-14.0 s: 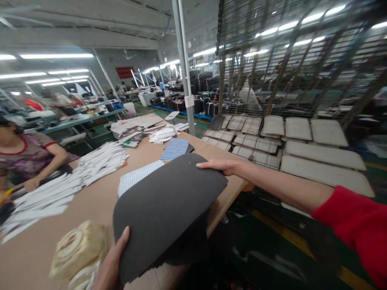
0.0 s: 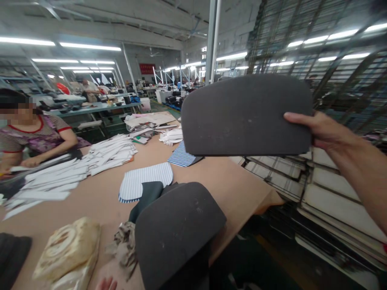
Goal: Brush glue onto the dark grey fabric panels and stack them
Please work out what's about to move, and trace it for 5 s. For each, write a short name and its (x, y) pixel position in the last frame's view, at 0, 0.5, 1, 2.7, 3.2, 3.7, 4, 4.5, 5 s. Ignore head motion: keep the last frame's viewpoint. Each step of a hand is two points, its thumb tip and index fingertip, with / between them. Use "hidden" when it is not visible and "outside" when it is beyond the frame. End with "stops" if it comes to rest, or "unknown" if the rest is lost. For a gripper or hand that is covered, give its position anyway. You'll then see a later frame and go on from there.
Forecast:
stack of dark grey fabric panels: (245, 117) (317, 102) (275, 171) (290, 166) (202, 209) hidden hidden hidden outside
right hand: (283, 123)/(278, 125) (338, 111)/(373, 85) (292, 180)/(279, 167) unknown

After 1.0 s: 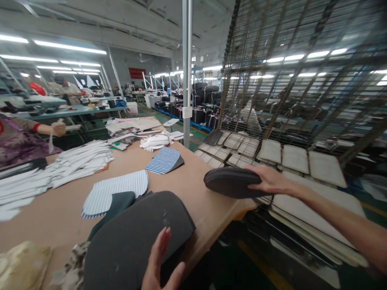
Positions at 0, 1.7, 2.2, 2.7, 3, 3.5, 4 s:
stack of dark grey fabric panels: (236, 182) (246, 178) (118, 238) hidden hidden hidden hidden
left hand: (185, 258)/(171, 227) (230, 265)/(216, 216) outside unknown

